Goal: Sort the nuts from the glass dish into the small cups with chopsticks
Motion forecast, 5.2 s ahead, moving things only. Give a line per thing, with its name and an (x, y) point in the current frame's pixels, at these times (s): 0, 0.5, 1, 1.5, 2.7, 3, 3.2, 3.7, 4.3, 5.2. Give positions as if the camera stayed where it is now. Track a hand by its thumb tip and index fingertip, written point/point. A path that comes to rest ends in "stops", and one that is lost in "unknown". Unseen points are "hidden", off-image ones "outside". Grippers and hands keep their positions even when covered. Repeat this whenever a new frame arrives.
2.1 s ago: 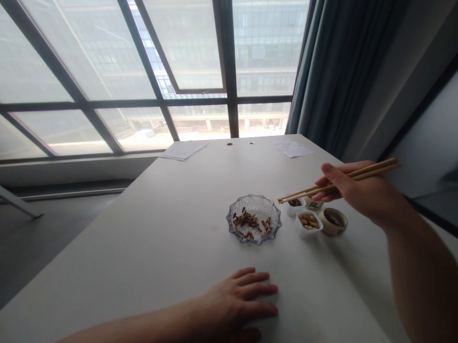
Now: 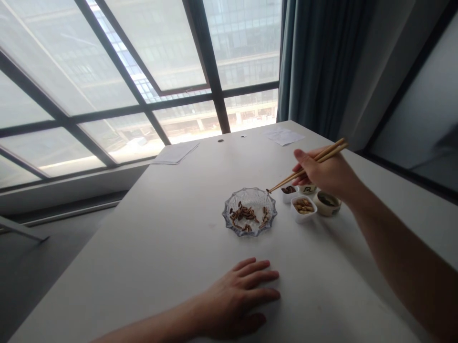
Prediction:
pair of wooden chopsticks: (308, 168) (325, 157) (318, 157) (281, 193) (273, 211) (278, 203) (273, 205) (275, 200) (277, 196) hidden
small dark seed: (268, 191) (290, 182) hidden hidden hidden hidden hidden hidden hidden hidden
right hand: (289, 152)/(294, 170) (309, 146)/(313, 160) (298, 147)/(304, 160) (260, 188)/(280, 200) (254, 215)/(263, 223) (258, 206)/(269, 217) (256, 206)/(270, 218) (257, 198)/(273, 212) (256, 193)/(276, 207) unknown

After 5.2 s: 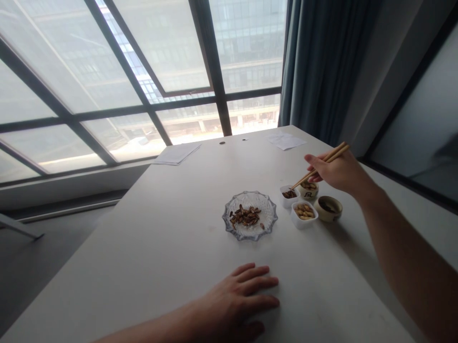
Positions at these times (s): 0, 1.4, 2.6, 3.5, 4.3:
pair of wooden chopsticks: hidden (289, 190) (295, 178) (263, 201) (318, 167)
small dark seed: hidden (229, 213) (229, 213) (228, 215) (283, 189)

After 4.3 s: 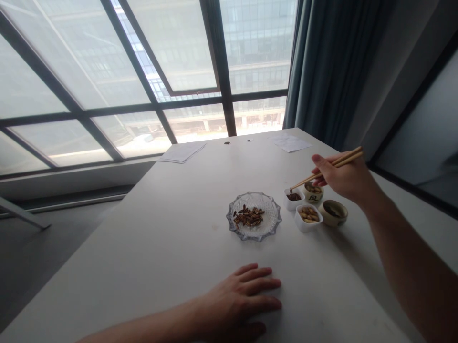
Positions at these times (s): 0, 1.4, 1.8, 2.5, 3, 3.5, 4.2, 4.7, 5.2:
pair of wooden chopsticks: (326, 170) (282, 196) (285, 194) (288, 191) (326, 171) (321, 173) (280, 198) (313, 175) (324, 174)
small dark seed: hidden hidden hidden (258, 207) (293, 190) hidden hidden hidden hidden
small dark seed: hidden hidden hidden hidden hidden hidden (257, 213) (271, 190) hidden
right hand: (306, 156)/(312, 171) (268, 192)/(275, 203) (268, 182)/(277, 198) (275, 176)/(280, 193) (308, 158)/(315, 174) (301, 161)/(310, 174) (265, 192)/(274, 205) (294, 161)/(298, 177) (306, 164)/(312, 175)

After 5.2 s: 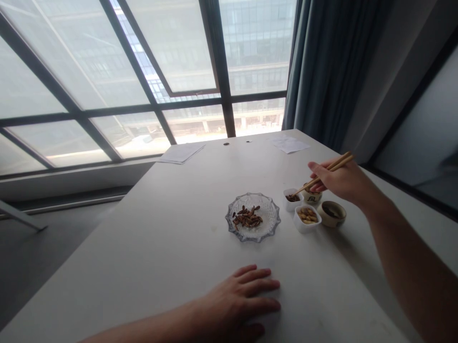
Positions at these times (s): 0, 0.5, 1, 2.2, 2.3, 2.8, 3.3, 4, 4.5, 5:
pair of wooden chopsticks: (323, 175) (297, 187) (281, 197) (318, 174) (320, 172) (277, 197) (286, 191) (318, 175) (301, 183) (282, 201)
small dark seed: hidden hidden hidden hidden hidden (253, 208) (257, 202) (291, 192) hidden hidden
right hand: (305, 165)/(311, 176) (279, 181)/(285, 193) (266, 191)/(279, 205) (299, 168)/(314, 183) (300, 165)/(308, 179) (265, 185)/(271, 200) (276, 174)/(279, 194) (304, 166)/(310, 179) (285, 173)/(290, 186) (267, 191)/(276, 205)

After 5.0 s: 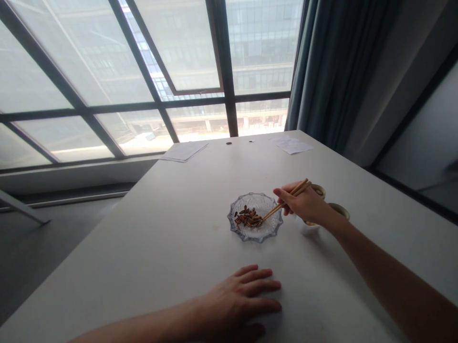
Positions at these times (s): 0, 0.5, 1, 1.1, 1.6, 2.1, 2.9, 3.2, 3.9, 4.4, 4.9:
pair of wooden chopsticks: (286, 201) (326, 172) (317, 176) (319, 177) (309, 181) (281, 202) (287, 196) (289, 195) (285, 198) (324, 174) (320, 177)
small dark seed: (261, 222) (284, 189) hidden hidden hidden hidden hidden hidden hidden hidden hidden
small dark seed: hidden hidden hidden hidden hidden hidden hidden hidden (262, 212) (278, 186) hidden
right hand: (271, 191)/(279, 206) (308, 158)/(311, 175) (299, 167)/(307, 179) (300, 168)/(308, 179) (293, 168)/(295, 183) (265, 200)/(272, 211) (274, 183)/(278, 200) (273, 185)/(280, 199) (271, 189)/(279, 203) (306, 157)/(307, 175) (302, 165)/(309, 179)

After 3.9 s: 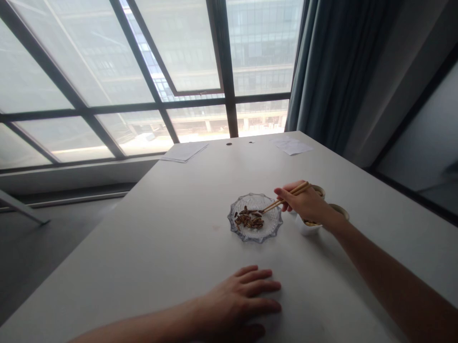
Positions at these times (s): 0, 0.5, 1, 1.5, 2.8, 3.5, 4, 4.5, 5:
pair of wooden chopsticks: (286, 198) (324, 174) (320, 178) (326, 177) (313, 179) (284, 202) (302, 188) (320, 180) (292, 198)
small dark seed: (262, 212) (278, 187) hidden hidden hidden hidden hidden hidden hidden
small dark seed: hidden hidden hidden hidden hidden (260, 217) (267, 203) hidden hidden
right hand: (271, 190)/(279, 203) (306, 158)/(307, 175) (302, 166)/(309, 180) (307, 166)/(316, 178) (298, 165)/(298, 182) (270, 190)/(280, 208) (288, 172)/(291, 191) (304, 166)/(312, 184) (276, 189)/(284, 204)

